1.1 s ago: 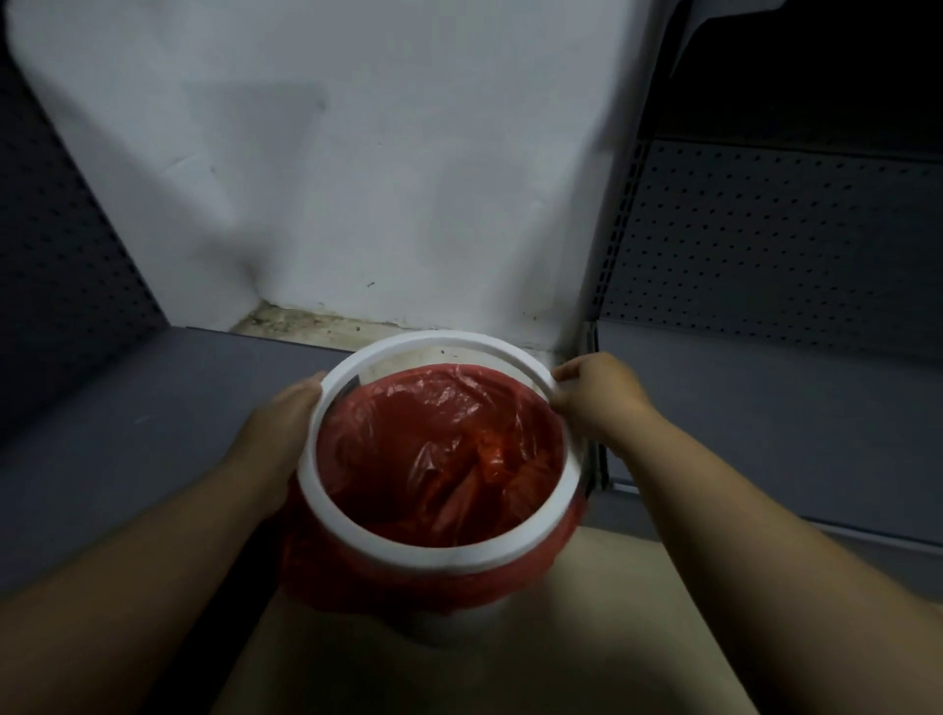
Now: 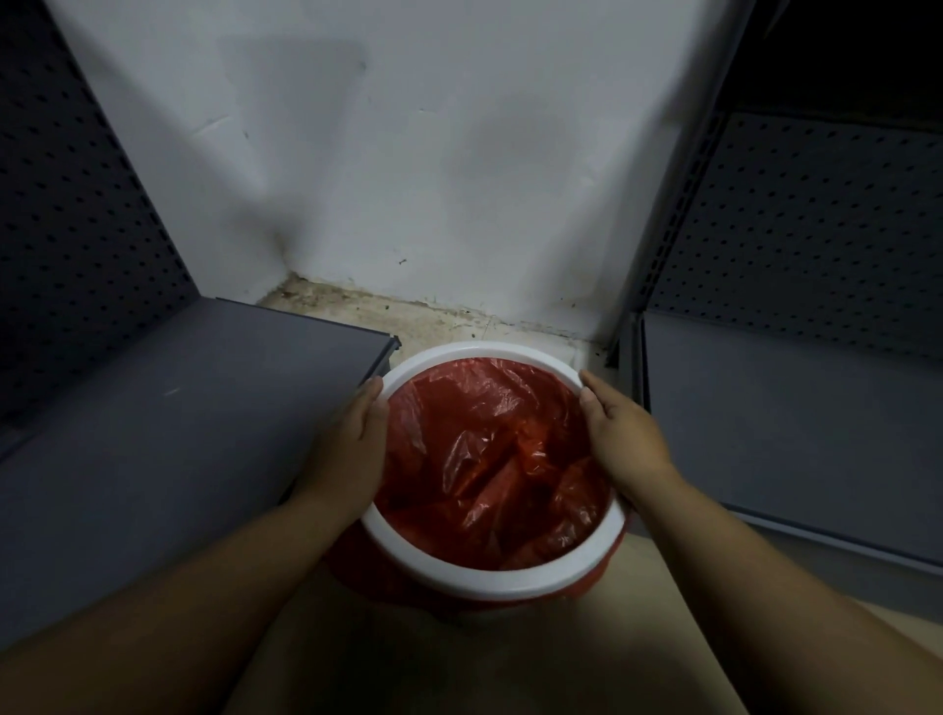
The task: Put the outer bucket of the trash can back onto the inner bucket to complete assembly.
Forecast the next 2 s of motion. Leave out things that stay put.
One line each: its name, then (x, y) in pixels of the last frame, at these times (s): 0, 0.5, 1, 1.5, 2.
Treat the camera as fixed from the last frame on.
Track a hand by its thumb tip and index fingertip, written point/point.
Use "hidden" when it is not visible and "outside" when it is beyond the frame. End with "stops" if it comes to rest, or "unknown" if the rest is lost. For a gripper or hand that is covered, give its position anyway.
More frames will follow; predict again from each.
left hand: (378, 388)/(384, 366) (406, 378)/(394, 358) (468, 427)/(459, 379) (435, 365)/(425, 340) (435, 366)/(427, 349)
right hand: (584, 383)/(578, 361) (569, 382)/(586, 355) (514, 441)/(530, 396) (516, 370)/(530, 329) (513, 369)/(525, 342)

